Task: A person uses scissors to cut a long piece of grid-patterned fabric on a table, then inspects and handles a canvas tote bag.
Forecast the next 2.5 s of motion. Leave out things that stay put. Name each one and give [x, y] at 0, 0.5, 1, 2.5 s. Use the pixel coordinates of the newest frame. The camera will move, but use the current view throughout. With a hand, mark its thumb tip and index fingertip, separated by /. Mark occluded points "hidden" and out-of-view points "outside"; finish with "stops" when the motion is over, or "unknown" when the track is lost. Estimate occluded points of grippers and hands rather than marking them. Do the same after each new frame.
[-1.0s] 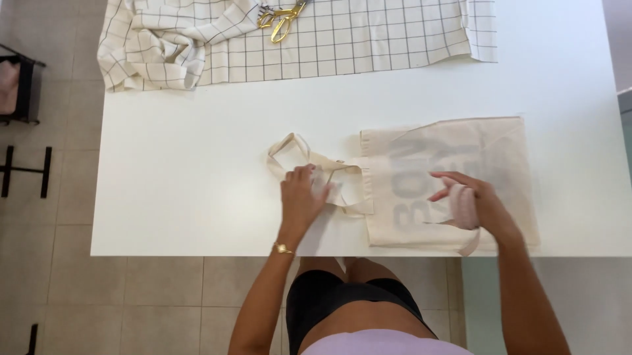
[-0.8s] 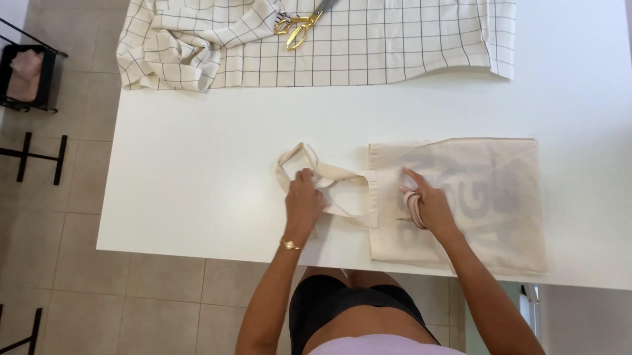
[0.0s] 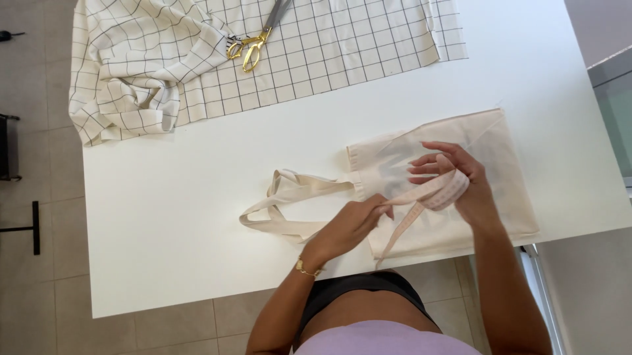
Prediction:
pink measuring tape: [441, 190] [503, 158] [437, 160] [286, 137]
left hand: [385, 209]/[392, 215] [271, 189]/[280, 193] [339, 186]/[344, 182] [357, 165]/[356, 161]
right hand: [437, 155]/[423, 144] [522, 148]/[514, 129] [350, 198]/[351, 205] [369, 160]/[363, 160]

